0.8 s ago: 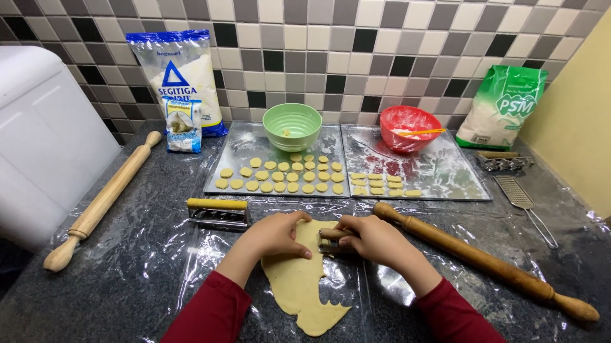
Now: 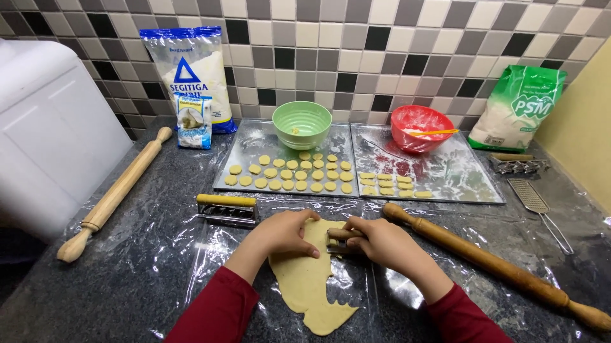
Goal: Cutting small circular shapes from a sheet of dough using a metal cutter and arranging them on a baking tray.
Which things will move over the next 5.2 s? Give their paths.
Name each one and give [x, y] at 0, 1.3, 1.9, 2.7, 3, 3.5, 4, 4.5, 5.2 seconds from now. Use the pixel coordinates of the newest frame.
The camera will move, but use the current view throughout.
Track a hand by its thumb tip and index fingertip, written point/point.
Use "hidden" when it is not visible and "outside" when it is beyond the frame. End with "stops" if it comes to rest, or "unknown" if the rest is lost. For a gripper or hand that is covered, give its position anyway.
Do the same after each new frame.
metal dough cutter with brown wooden handle: [345, 241] [412, 232] stops
left hand: [317, 258]/[317, 220] [312, 256]/[316, 219] [311, 223]/[317, 208] [325, 230]/[325, 217] [331, 234]/[325, 230] [335, 242]/[328, 236] stops
right hand: [353, 241]/[348, 232] [334, 230]/[342, 219] [332, 237]/[340, 225] [334, 225]/[335, 216] [340, 234]/[337, 215] [343, 230]/[340, 213] [337, 234]/[336, 216] [335, 237]/[334, 217] [335, 241]/[332, 233]

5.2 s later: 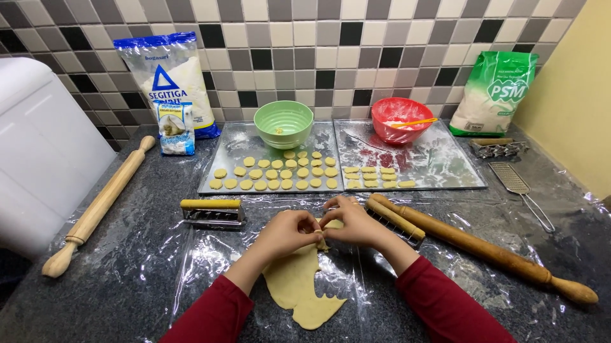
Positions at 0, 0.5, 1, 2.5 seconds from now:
small cut piece of dough: [320, 233] [320, 235] [319, 233] [309, 224]
right hand: [324, 236]/[321, 228] [328, 242]/[330, 238] [324, 245]/[328, 241] [329, 249]/[332, 243]

